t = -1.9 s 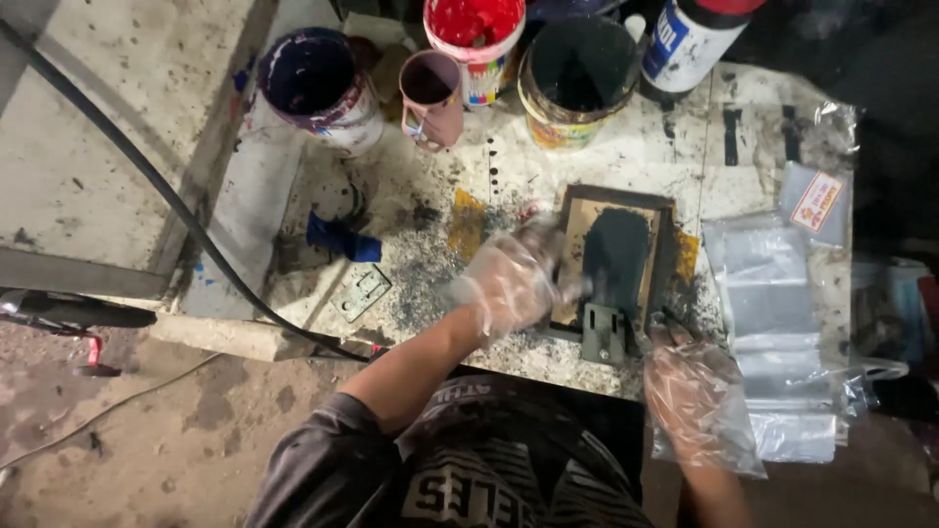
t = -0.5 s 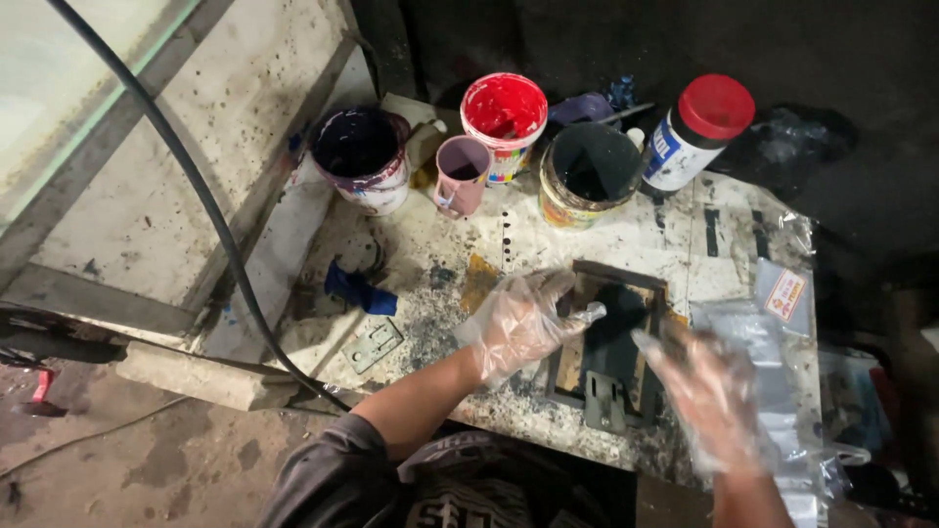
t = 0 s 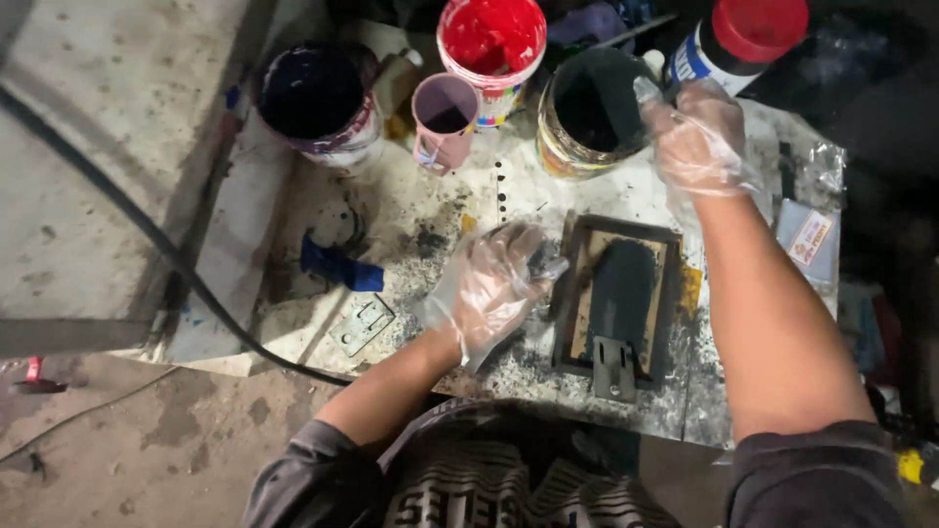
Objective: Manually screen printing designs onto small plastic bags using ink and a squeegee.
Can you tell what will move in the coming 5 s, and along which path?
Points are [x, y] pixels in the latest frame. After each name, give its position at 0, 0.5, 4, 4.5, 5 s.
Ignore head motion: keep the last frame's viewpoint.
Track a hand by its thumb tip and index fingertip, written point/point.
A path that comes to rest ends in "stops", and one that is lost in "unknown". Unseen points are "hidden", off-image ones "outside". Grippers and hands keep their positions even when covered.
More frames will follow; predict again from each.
small metal squeegee: [613, 368] [613, 368] [613, 368] [612, 363] [650, 285]
left hand: [456, 262]/[511, 225] [490, 263]/[527, 261] [486, 313]/[519, 283] [529, 298]/[562, 278] [514, 258]/[540, 279]
right hand: [683, 104]/[691, 107] [711, 88]/[724, 111] [702, 154]/[715, 160] [654, 367]/[620, 359] [661, 283]/[650, 297]

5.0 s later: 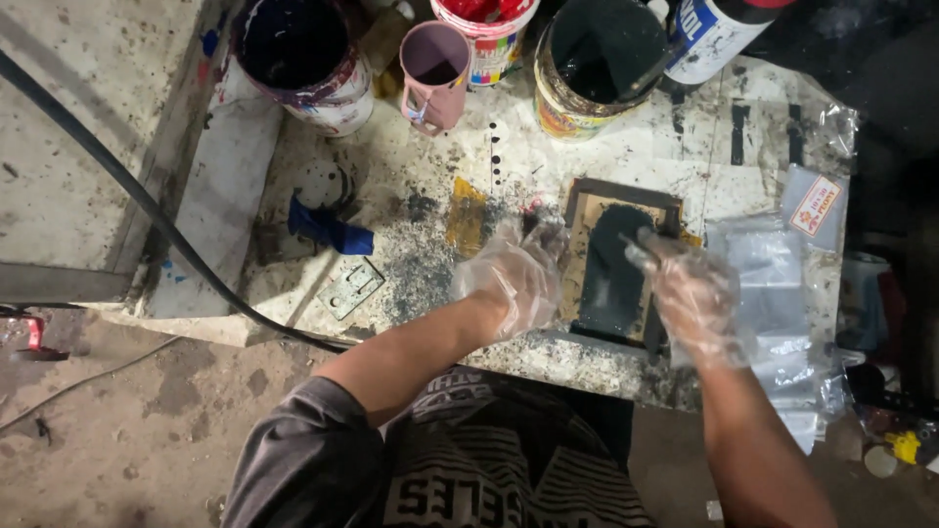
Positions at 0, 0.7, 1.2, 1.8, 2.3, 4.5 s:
small metal squeegee: [646, 243] [623, 268] [613, 324] [626, 226] [620, 290] [629, 311]
left hand: [506, 218]/[532, 239] [506, 233]/[530, 242] [503, 234]/[532, 247] [502, 238]/[535, 248] [503, 240]/[534, 246] [490, 260]/[510, 254]
right hand: [656, 239]/[643, 250] [699, 352]/[654, 270] [705, 423]/[653, 334] [744, 296]/[663, 219] [769, 361]/[670, 345] [706, 406]/[674, 329]

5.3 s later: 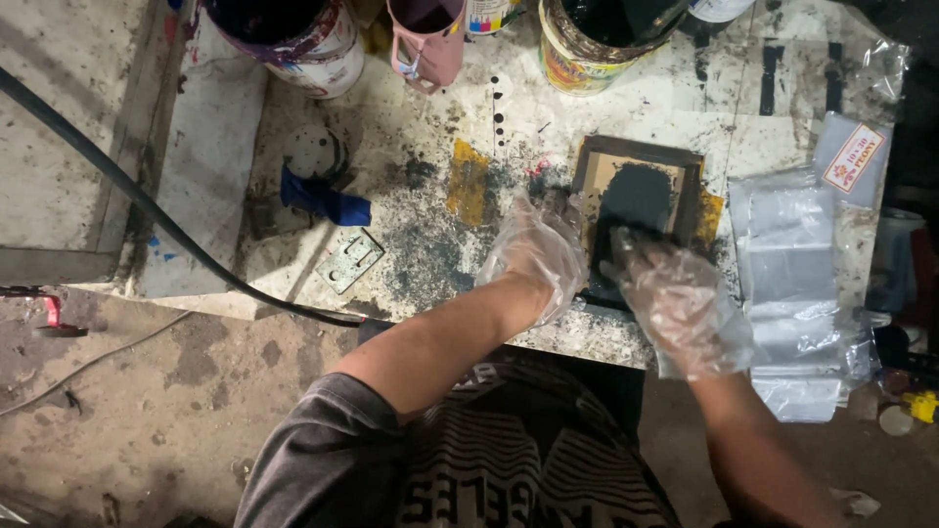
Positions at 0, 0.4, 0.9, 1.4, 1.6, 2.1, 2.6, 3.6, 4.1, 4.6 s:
small metal squeegee: [634, 246] [631, 300] [657, 191] [633, 257] [634, 289] [632, 292] [621, 280] [649, 243] [652, 264] [661, 197]
left hand: [507, 199]/[540, 216] [492, 261]/[522, 236] [485, 243]/[525, 228] [507, 203]/[540, 220] [506, 203]/[539, 218] [515, 197]/[549, 227] [505, 215]/[542, 223] [506, 213]/[543, 214] [510, 197]/[539, 222] [497, 229]/[535, 223]
right hand: [698, 294]/[658, 241] [684, 312]/[636, 270] [742, 230]/[679, 162] [701, 351]/[662, 258] [726, 358]/[666, 284] [770, 365]/[676, 273] [766, 333]/[662, 256] [715, 230]/[663, 187] [766, 354]/[713, 268] [767, 251]/[683, 204]

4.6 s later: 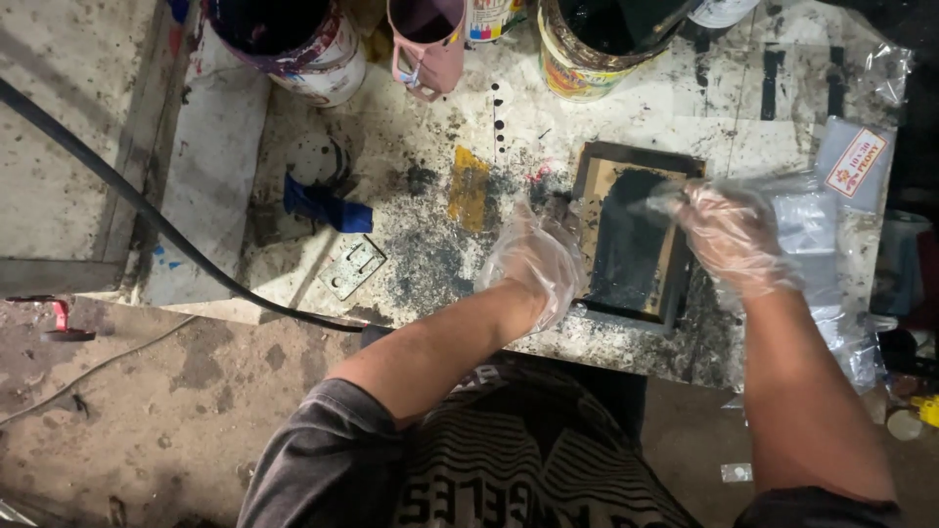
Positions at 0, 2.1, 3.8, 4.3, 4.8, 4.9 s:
wooden screen printing frame: [632, 233] [632, 227] [650, 252] [670, 253] [674, 249] [681, 248]
small metal squeegee: [663, 202] [638, 284] [638, 317] [645, 317] [690, 334] [690, 334]
left hand: [499, 233]/[537, 227] [509, 204]/[539, 223] [543, 252]/[578, 216] [556, 265]/[603, 216] [563, 251]/[595, 214] [563, 264]/[605, 219]
right hand: [771, 257]/[685, 209] [630, 292]/[621, 267] [619, 358]/[623, 337] [626, 352]/[622, 319] [719, 353]/[725, 333] [735, 288]/[774, 322]

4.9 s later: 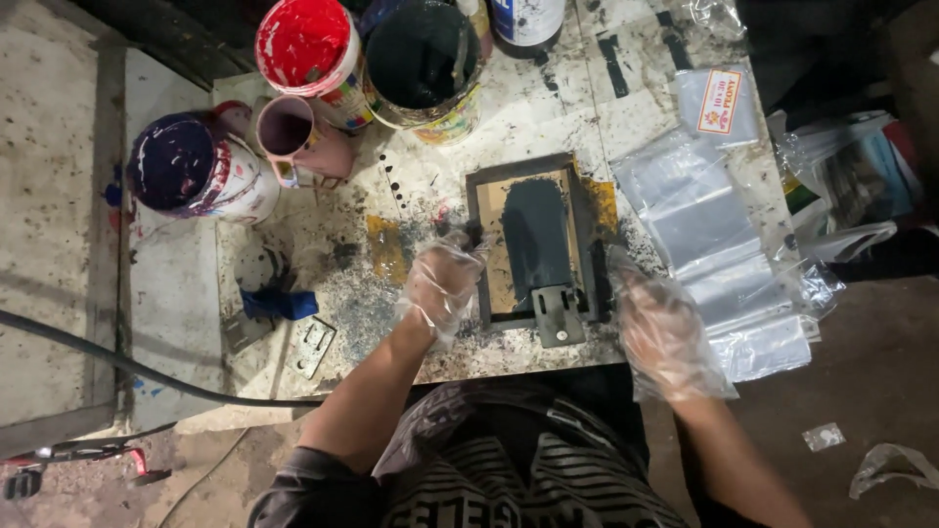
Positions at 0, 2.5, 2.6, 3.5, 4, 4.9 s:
wooden screen printing frame: [531, 242] [529, 239] [523, 238] [482, 245] [463, 249] [461, 248]
left hand: [427, 290]/[459, 239] [435, 232]/[437, 241] [420, 266]/[448, 243] [423, 290]/[411, 286] [382, 230]/[378, 251] [378, 252]/[374, 259]
right hand: [611, 259]/[631, 280] [645, 275]/[625, 271] [649, 275]/[624, 273] [639, 272]/[628, 267] [629, 264]/[623, 259] [606, 263]/[640, 256]

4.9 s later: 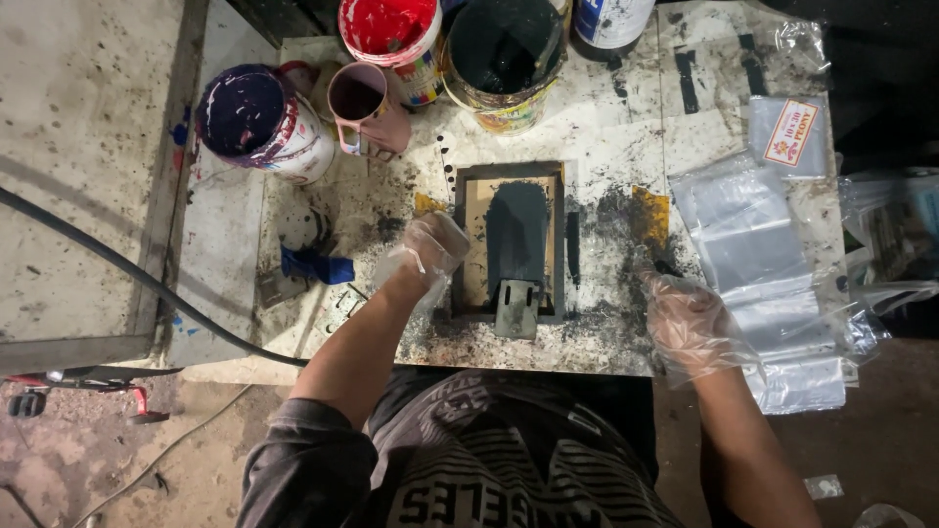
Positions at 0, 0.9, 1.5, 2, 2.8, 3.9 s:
small metal squeegee: [516, 308] [516, 308] [516, 308] [503, 305] [501, 202] [467, 302]
left hand: [430, 233]/[421, 239] [420, 254]/[417, 262] [369, 223]/[375, 228] [398, 240]/[437, 235] [387, 292]/[400, 270] [388, 236]/[411, 249]
right hand: [642, 280]/[682, 278] [674, 300]/[653, 284] [609, 381]/[592, 308] [543, 307]/[504, 292] [528, 205]/[490, 198] [541, 335]/[473, 294]

